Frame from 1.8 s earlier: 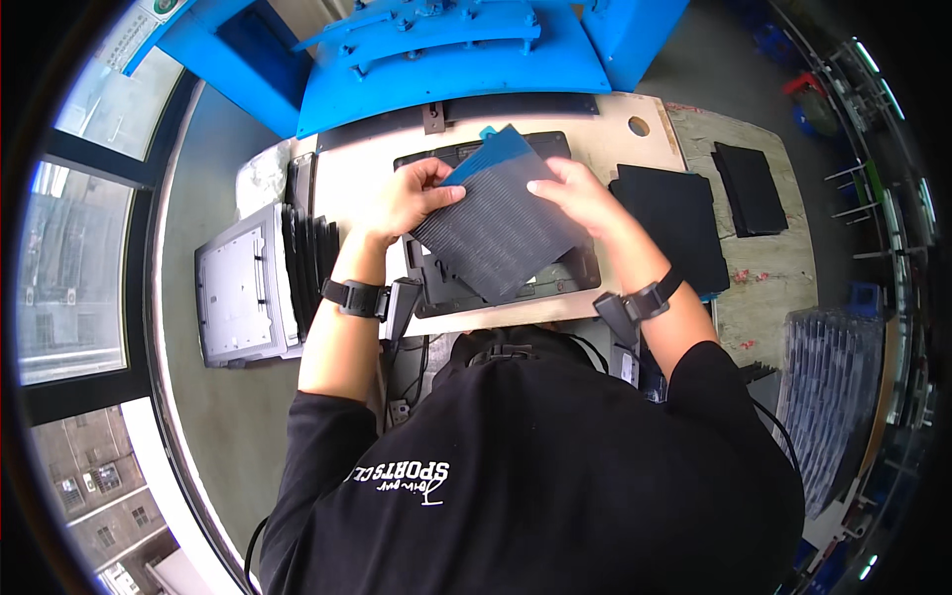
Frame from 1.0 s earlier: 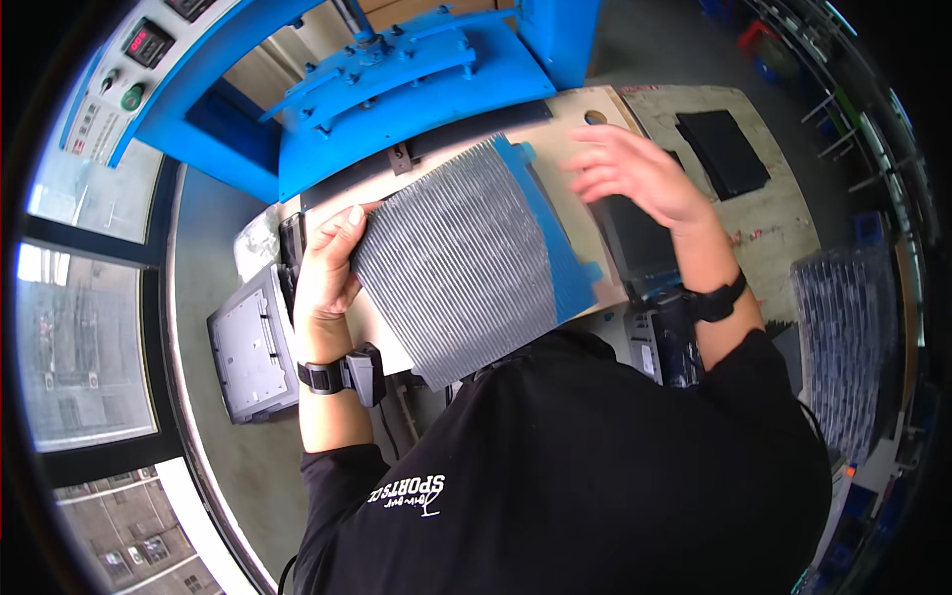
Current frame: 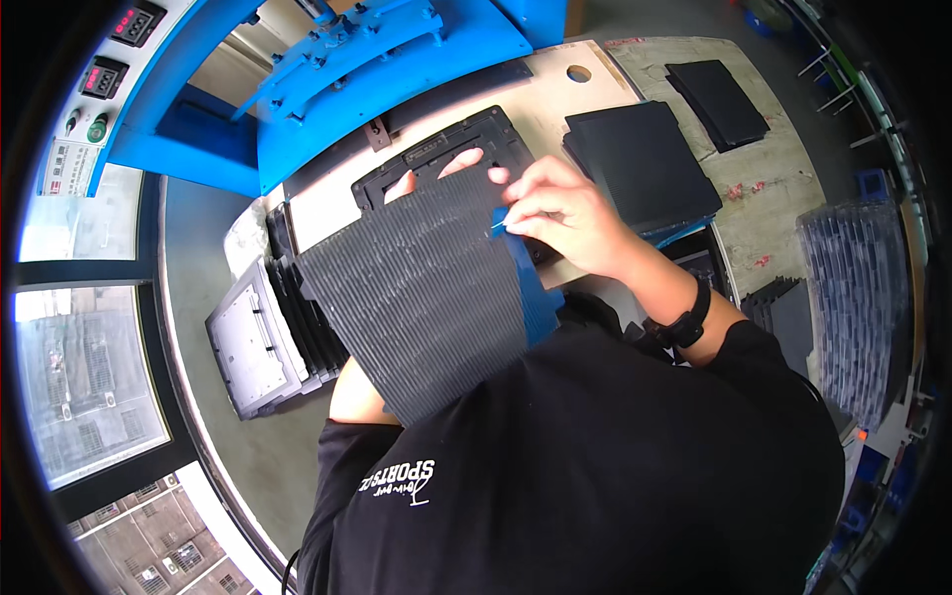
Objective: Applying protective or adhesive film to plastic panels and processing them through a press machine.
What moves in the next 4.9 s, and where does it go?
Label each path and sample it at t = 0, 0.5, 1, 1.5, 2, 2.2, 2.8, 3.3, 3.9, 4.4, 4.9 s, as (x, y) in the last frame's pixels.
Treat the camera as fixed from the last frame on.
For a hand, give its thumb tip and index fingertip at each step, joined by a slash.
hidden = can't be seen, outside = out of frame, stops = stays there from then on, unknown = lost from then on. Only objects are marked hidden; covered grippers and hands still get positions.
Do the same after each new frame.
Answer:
ribbed dark gray panel: (424, 290) (392, 280) (320, 286) (326, 294) (303, 329) (306, 334) (461, 211) (454, 147) (447, 202) (411, 219) (428, 192)
blue backing film strip: (530, 283) (531, 243) (635, 256) hidden hidden hidden hidden hidden hidden hidden hidden
left hand: (402, 173)/(471, 158) (348, 167)/(376, 169) (294, 256)/(301, 264) (316, 250)/(324, 260) (284, 171)/(288, 174) (307, 167)/(311, 170) (348, 203)/(367, 196) (380, 192)/(389, 180) (395, 213)/(402, 205) (391, 224)/(390, 190) (461, 258)/(425, 219)
right hand: (521, 222)/(516, 220) (628, 249)/(624, 248) (649, 288)/(648, 288) (530, 289)/(534, 271) (510, 292)/(507, 278) (524, 312)/(527, 306) (540, 240)/(527, 201) (518, 169)/(507, 163) (533, 190)/(532, 169) (490, 157)/(465, 117) (501, 199)/(526, 181)

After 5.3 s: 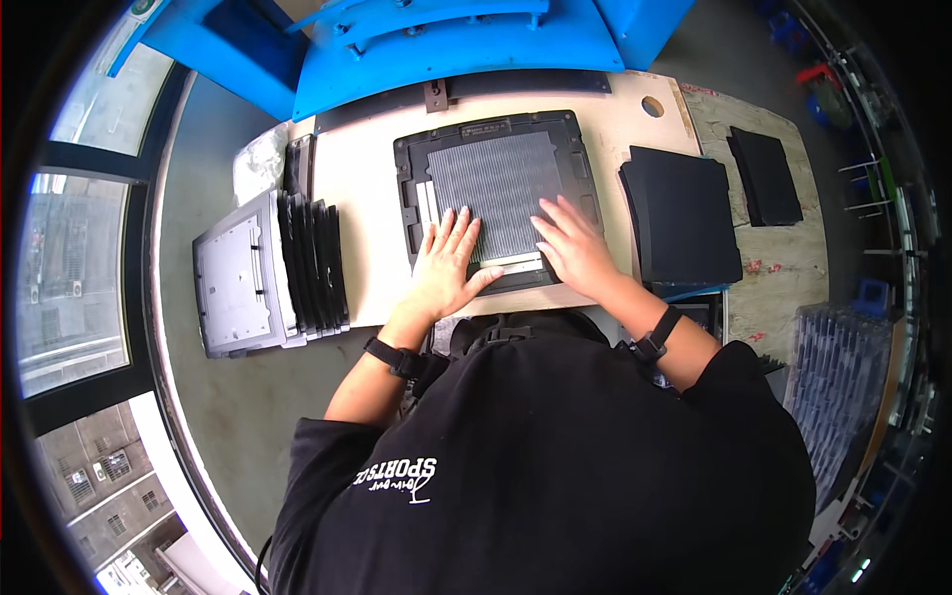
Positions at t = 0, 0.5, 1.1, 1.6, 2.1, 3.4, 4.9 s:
ribbed dark gray panel: (495, 193) (502, 198) (546, 195) (546, 195) hidden hidden hidden
large black ribbed cover panel: (683, 217) (683, 217) (686, 215) (732, 212) (589, 158) (499, 200) (499, 208)
left hand: (499, 273)/(473, 219) (483, 220)/(472, 200) (488, 205)/(474, 212) (616, 209)/(607, 221) (462, 136)/(466, 121) (467, 287)/(489, 237) (443, 219)/(449, 215)
right hand: (538, 249)/(536, 222) (529, 251)/(534, 232) (624, 271)/(655, 238) (693, 241)/(701, 227) (738, 229)/(749, 221) (536, 279)/(520, 232) (477, 158)/(485, 124)

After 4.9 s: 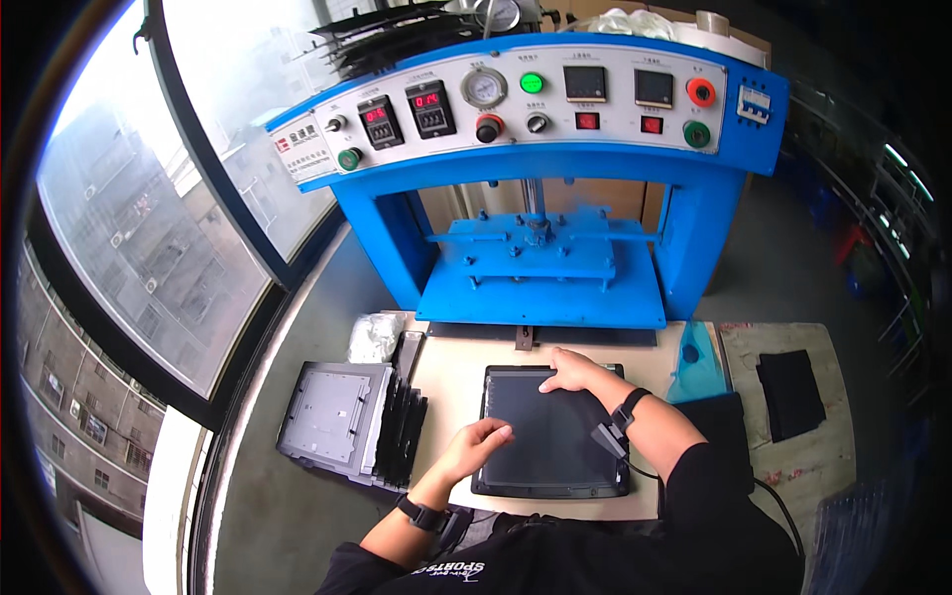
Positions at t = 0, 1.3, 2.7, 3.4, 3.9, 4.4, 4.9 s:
large black ribbed cover panel: (550, 431) (352, 341) (341, 399) (341, 399) (341, 399) (341, 399) hidden
teal protective film sheet: (696, 364) (696, 364) (696, 364) (725, 358) (672, 461) hidden hidden
left hand: (508, 430)/(513, 429) (340, 447)/(291, 417) (563, 455)/(558, 458) (715, 342)/(711, 345) (663, 459)/(680, 433) (515, 455)/(522, 455) (508, 504)/(503, 501)
right hand: (543, 390)/(554, 365) (418, 372)/(412, 360) (686, 411)/(702, 400) (661, 459)/(680, 424) (678, 465)/(674, 462) (566, 523)/(569, 515) (554, 483)/(554, 476)

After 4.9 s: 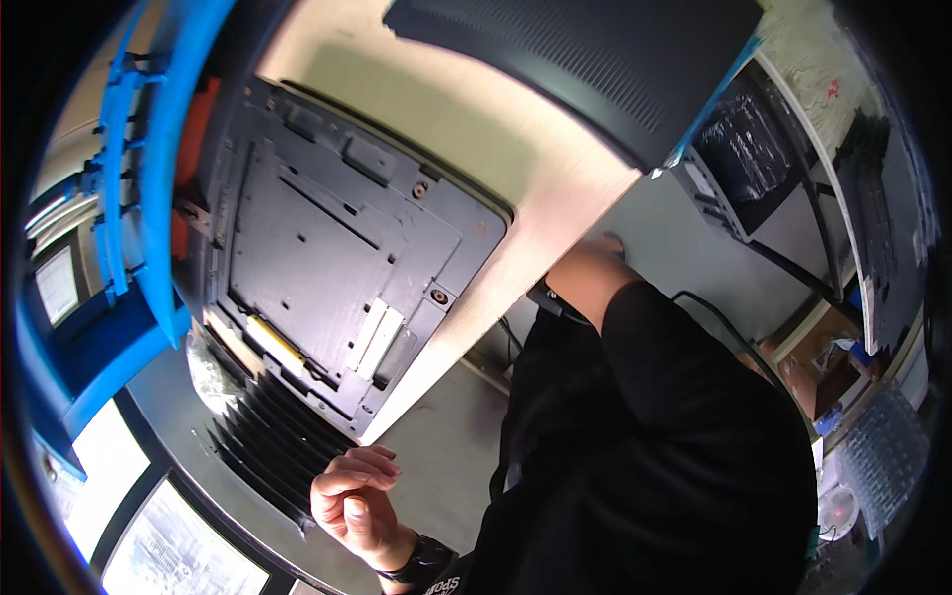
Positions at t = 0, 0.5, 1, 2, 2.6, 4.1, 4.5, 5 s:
blue adhesive film sheet: hidden hidden (634, 554) (630, 552) outside (714, 526) (713, 537) (713, 536)
clear release liner: hidden hidden hidden hidden outside (801, 496) (790, 488) (775, 478)
left hand: (358, 509)/(365, 479) outside (799, 495)/(786, 473) (688, 547)/(687, 539) outside (790, 510)/(790, 506) (740, 509)/(745, 503) (738, 504)/(742, 498)
right hand: (466, 240)/(460, 228) (700, 286)/(704, 284) (662, 421)/(655, 426) (620, 535)/(627, 535) outside (677, 540)/(677, 534) (672, 536)/(671, 530) (674, 534)/(663, 533)

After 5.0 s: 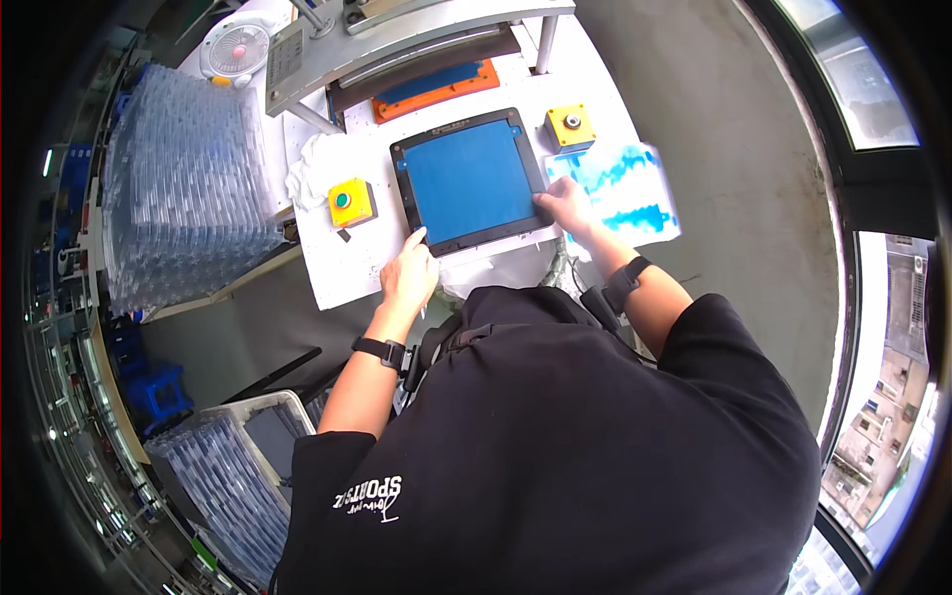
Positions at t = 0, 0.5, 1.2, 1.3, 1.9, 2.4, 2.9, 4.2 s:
clear release liner: (384, 337) (405, 337) hidden hidden hidden hidden hidden hidden
smooth gray plastic panel: (282, 446) (282, 446) (282, 446) (282, 446) (282, 446) (282, 446) (283, 442) (209, 406)
left hand: (429, 257)/(423, 261) (456, 304)/(446, 311) (471, 250)/(468, 248) (464, 263)/(461, 262) (451, 327)/(453, 335) (424, 369)/(426, 372) (308, 461)/(297, 465) (205, 444)/(207, 444)
right hand: (534, 195)/(550, 195) (584, 229)/(585, 230) (650, 270)/(650, 272) (638, 260)/(638, 261) (567, 257)/(564, 254) (479, 310)/(478, 307) (402, 313)/(399, 307) (446, 294)/(424, 266)

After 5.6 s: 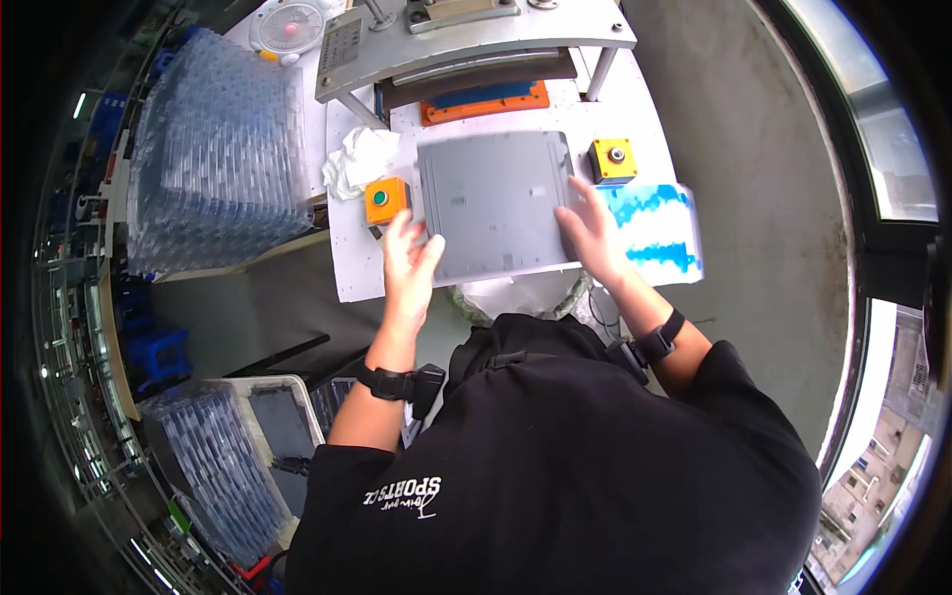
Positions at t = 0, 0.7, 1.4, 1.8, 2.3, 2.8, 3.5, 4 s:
blue adhesive film sheet: hidden hidden hidden hidden hidden (498, 183) (632, 173) (699, 175)
smooth gray plastic panel: (497, 204) (503, 202) (505, 200) (499, 202) (501, 196) (499, 183) (724, 234) (685, 148)
panel covered in blue film: (482, 94) (482, 94) (482, 94) (482, 94) (482, 94) (482, 94) (481, 103) (464, 113)
left hand: (436, 236)/(414, 214) (459, 222)/(453, 223) (461, 222)/(454, 223) (464, 226)/(454, 225) (466, 210)/(454, 210) (442, 189)/(455, 180) (469, 99)/(476, 106) (462, 121)/(460, 119)
right hand: (558, 207)/(569, 180) (561, 208)/(565, 202) (561, 211)/(563, 203) (485, 206)/(486, 167) (513, 266)/(499, 206) (583, 186)/(581, 167) (777, 269)/(772, 255) (724, 202)/(718, 175)

